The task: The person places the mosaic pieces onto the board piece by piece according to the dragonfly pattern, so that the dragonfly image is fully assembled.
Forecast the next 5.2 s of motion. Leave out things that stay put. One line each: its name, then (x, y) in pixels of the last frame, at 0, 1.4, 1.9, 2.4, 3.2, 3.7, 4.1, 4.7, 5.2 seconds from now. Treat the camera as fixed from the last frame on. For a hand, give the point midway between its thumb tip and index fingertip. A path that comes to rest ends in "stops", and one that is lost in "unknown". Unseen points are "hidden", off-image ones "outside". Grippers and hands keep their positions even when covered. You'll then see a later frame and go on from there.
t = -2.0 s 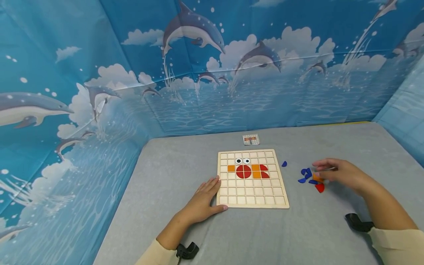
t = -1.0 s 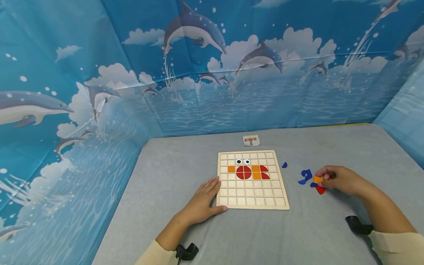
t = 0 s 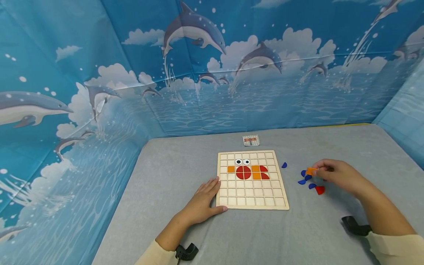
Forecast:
orange square piece: (311, 172) (263, 171) (244, 173) (233, 175) stops
right hand: (318, 171) (272, 169) (252, 171) (242, 172) (240, 174) (240, 174) (240, 173) (248, 161) (265, 150)

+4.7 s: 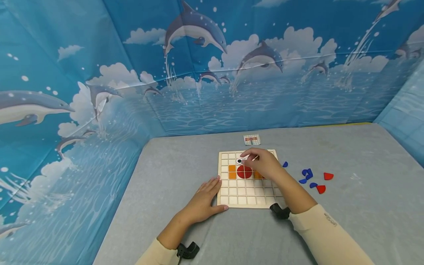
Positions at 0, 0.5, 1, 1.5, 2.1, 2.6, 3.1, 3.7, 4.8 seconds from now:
red quarter-circle piece: (328, 176) (328, 176) (328, 176) (328, 176) (328, 176) (328, 176) (329, 175) (315, 165) (278, 165)
right hand: (249, 160) (266, 149) (292, 147) (317, 154) (333, 173) (334, 177) (337, 177) (319, 164) (283, 163)

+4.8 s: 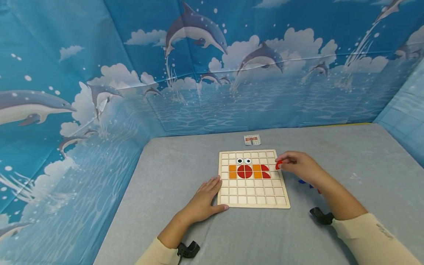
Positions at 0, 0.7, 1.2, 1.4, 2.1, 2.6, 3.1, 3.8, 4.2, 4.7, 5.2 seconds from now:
red quarter-circle piece: (278, 165) (253, 165) (235, 169) (230, 168) (224, 167) stops
right hand: (283, 164) (259, 165) (243, 166) (238, 165) (233, 165) (233, 167) (234, 168) (236, 159) (244, 153) (268, 145) (287, 152)

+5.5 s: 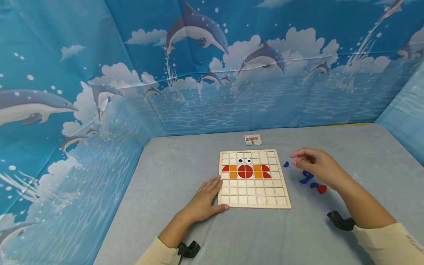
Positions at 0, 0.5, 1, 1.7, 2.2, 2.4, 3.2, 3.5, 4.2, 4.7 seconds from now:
red quarter-circle piece: (322, 189) (322, 189) (322, 191) (324, 189) (322, 186) (319, 182) (289, 176) (280, 175) (260, 174) (244, 173)
right hand: (297, 160) (311, 174) (322, 185) (325, 191) (327, 187) (322, 183) (295, 177) (285, 175) (267, 175) (253, 172)

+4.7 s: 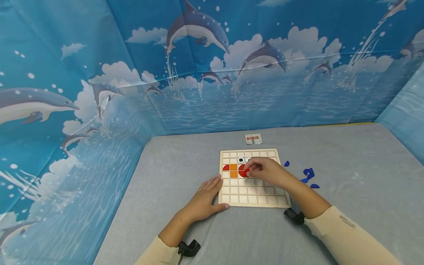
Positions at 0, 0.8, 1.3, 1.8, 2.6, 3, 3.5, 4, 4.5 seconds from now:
red quarter-circle piece: (244, 173) (228, 174) stops
right hand: (254, 173) (237, 172) (234, 172) (234, 173) (232, 173) (232, 166) (245, 152) (267, 144) (282, 145)

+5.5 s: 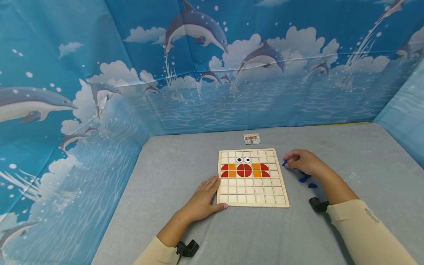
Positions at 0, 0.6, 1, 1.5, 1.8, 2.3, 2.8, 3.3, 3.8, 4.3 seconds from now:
blue semicircle piece: (285, 163) (285, 163) (285, 163) (280, 161) (271, 166) (254, 172) (242, 178) stops
right hand: (291, 163) (291, 166) (292, 165) (283, 162) (276, 167) (260, 174) (250, 177) (249, 179) stops

